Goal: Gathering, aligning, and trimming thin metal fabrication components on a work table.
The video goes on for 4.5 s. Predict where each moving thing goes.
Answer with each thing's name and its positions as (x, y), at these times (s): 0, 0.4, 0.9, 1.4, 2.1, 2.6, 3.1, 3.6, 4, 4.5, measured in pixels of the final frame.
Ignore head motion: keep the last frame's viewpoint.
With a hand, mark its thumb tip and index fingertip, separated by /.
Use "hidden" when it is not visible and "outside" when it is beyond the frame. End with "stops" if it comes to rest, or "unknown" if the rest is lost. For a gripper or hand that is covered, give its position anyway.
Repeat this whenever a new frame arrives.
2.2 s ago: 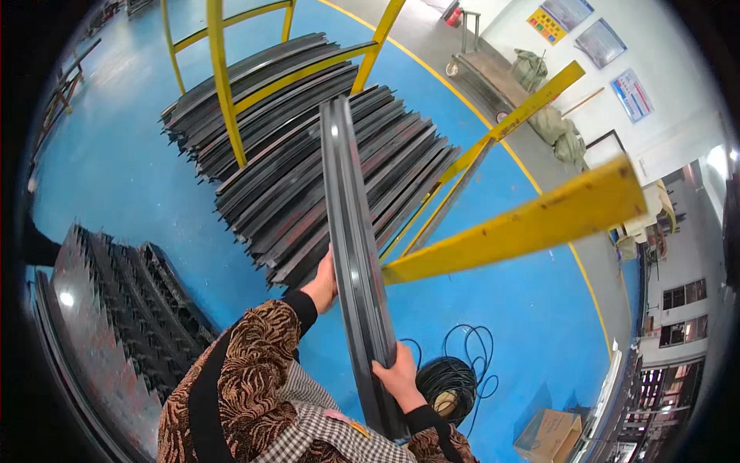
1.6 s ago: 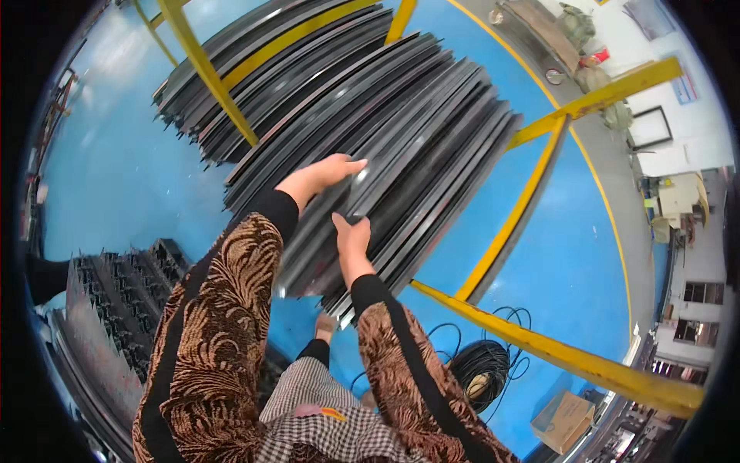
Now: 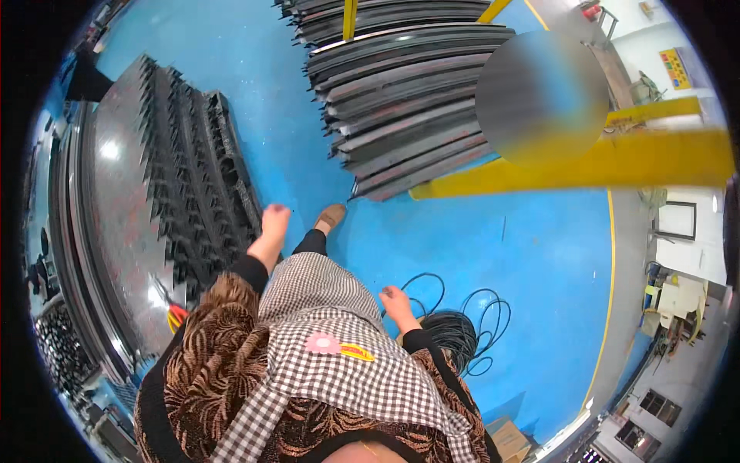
black rubber sealing strip: hidden (344, 295) (344, 295) (323, 358) (308, 342) (312, 367) (331, 406) (382, 368) (342, 322) (340, 368)
left hand: (295, 212)/(288, 208) (293, 359)/(288, 354) (253, 388)/(254, 384) (237, 387)/(239, 371) (277, 383)/(289, 378) (324, 276)/(336, 260) outside/(329, 462) (277, 396)/(276, 394) (331, 450)/(328, 445) (308, 453)/(305, 446)
right hand: (380, 295)/(382, 292) (383, 373)/(387, 376) (333, 407)/(337, 409) (314, 399)/(315, 401) (293, 385)/(293, 385) outside (315, 462)/(320, 461) outside outside outside/(314, 461)

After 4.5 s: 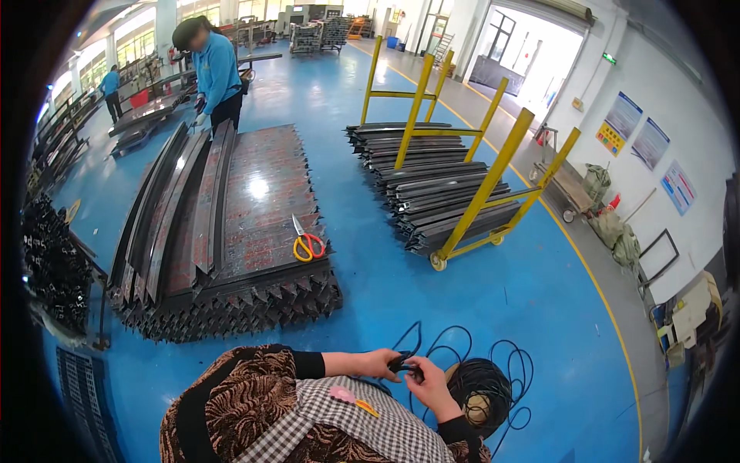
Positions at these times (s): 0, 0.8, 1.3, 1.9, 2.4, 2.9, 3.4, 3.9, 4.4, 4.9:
black rubber sealing strip: (405, 358) (401, 395) (346, 347) (369, 350) (365, 341) (315, 319) (297, 315) (287, 318) (281, 319) (296, 307)
left hand: (396, 378)/(391, 372) (286, 351)/(284, 345) (320, 348)/(317, 342) (321, 350)/(313, 346) (296, 344)/(289, 338) (307, 349)/(305, 347) (223, 271)/(228, 271) (219, 266)/(226, 259) (218, 261)/(225, 253) (206, 264)/(211, 260)
right hand: (411, 379)/(410, 364) (611, 419)/(616, 413) (347, 363)/(351, 357) (414, 366)/(413, 349) (372, 346)/(369, 347) (274, 308)/(270, 316) (241, 295)/(238, 297) (233, 287)/(231, 283) (233, 282)/(234, 278) (232, 274)/(236, 276)

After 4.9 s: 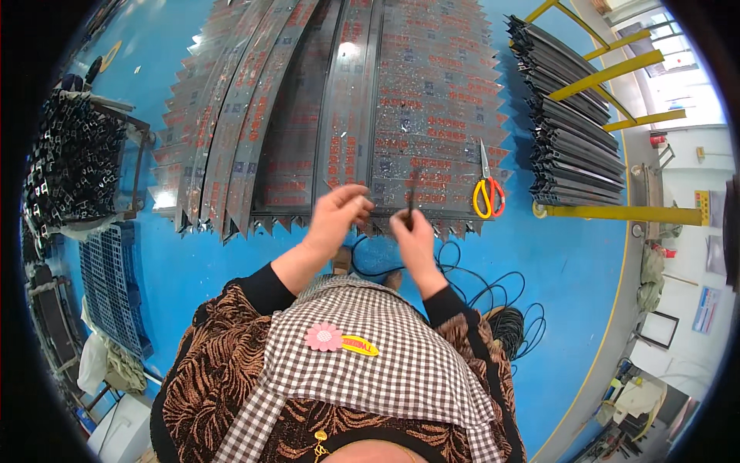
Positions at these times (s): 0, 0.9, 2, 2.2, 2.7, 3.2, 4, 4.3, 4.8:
black rubber sealing strip: (410, 214) (373, 181) (456, 252) (441, 267) (448, 258) (464, 290) (524, 376) (435, 309) (426, 268)
gray mitered metal profile: (365, 110) (366, 99) (426, 109) (430, 125) (427, 133) (427, 133) (429, 128) (436, 116) (434, 126)
gray metal profile with red-printed film: (345, 98) (333, 86) (346, 48) (362, 69) stops
left hand: (358, 203)/(364, 191) (305, 216)/(295, 206) (343, 190)/(344, 163) (393, 203)/(397, 183) (444, 256)/(448, 249) (468, 294)/(477, 291) (411, 213)/(442, 206) (421, 196)/(446, 189) (427, 193)/(454, 186)
right hand: (393, 220)/(396, 221) (376, 182)/(384, 185) (431, 263)/(445, 269) (408, 261)/(421, 269) (437, 261)/(445, 258) (452, 292)/(458, 285) (513, 377)/(514, 375) (436, 317)/(438, 313) (426, 276)/(426, 275)

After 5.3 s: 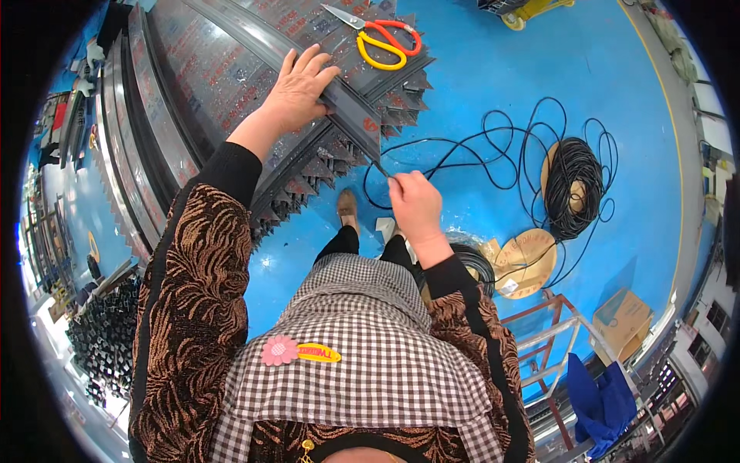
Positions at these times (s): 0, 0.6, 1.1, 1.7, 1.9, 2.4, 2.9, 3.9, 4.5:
black rubber sealing strip: (386, 175) (396, 157) (404, 171) (389, 175) (388, 174) (389, 173) (388, 174) (385, 169) (394, 172)
gray mitered metal profile: (271, 47) (272, 48) (272, 48) (269, 45) (269, 44) (271, 48) (271, 48) (330, 83) (337, 86)
right hand: (397, 185)/(402, 187) (383, 165)/(383, 170) (407, 184)/(410, 184) (395, 184)/(396, 182) (396, 183)/(397, 181) (396, 183)/(398, 182) (396, 182)/(399, 181) (393, 182)/(393, 178) (401, 185)/(400, 182)

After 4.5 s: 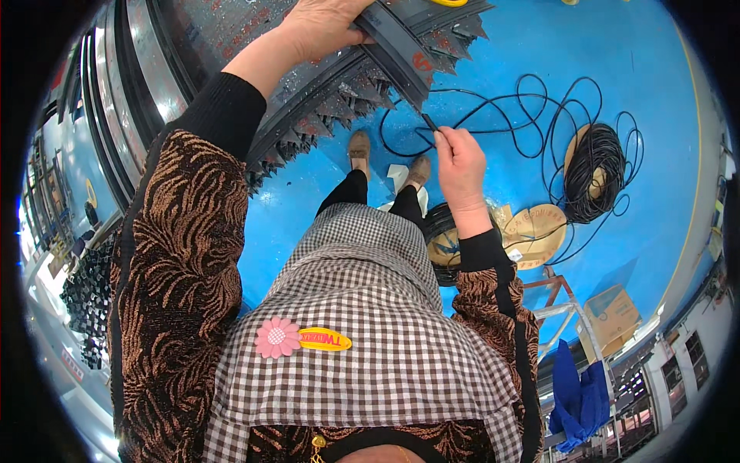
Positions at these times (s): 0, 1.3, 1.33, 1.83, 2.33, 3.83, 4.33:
right hand: (437, 140)/(437, 136) (437, 136)/(438, 125) (435, 135)/(436, 123) (440, 141)/(439, 131) (438, 136)/(438, 126) (430, 131)/(431, 122) (429, 127)/(431, 119)

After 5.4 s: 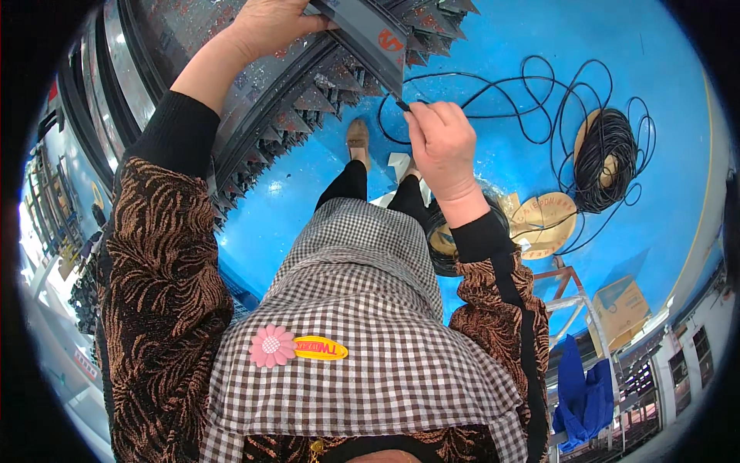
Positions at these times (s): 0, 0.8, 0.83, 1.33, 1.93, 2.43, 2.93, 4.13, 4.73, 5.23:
black rubber sealing strip: (405, 106) (409, 102) (409, 100) (407, 100) (420, 114) (432, 127) (418, 115) (425, 115) (419, 107) (434, 112)
gray mitered metal profile: (345, 9) (347, 4) (347, 2) outside outside outside outside outside outside outside
left hand: (312, 30)/outside (317, 30)/outside (318, 29)/outside (335, 15)/outside (327, 20)/outside (321, 20)/outside (316, 19)/outside (325, 21)/outside (339, 29)/outside (345, 28)/outside
right hand: (411, 118)/(413, 108) (399, 107)/(404, 119) (397, 107)/(404, 120) (419, 117)/(417, 121) (432, 134)/(430, 128) (446, 146)/(448, 143) (425, 122)/(427, 118) (429, 128)/(426, 125) (436, 130)/(431, 129) (446, 130)/(439, 133)

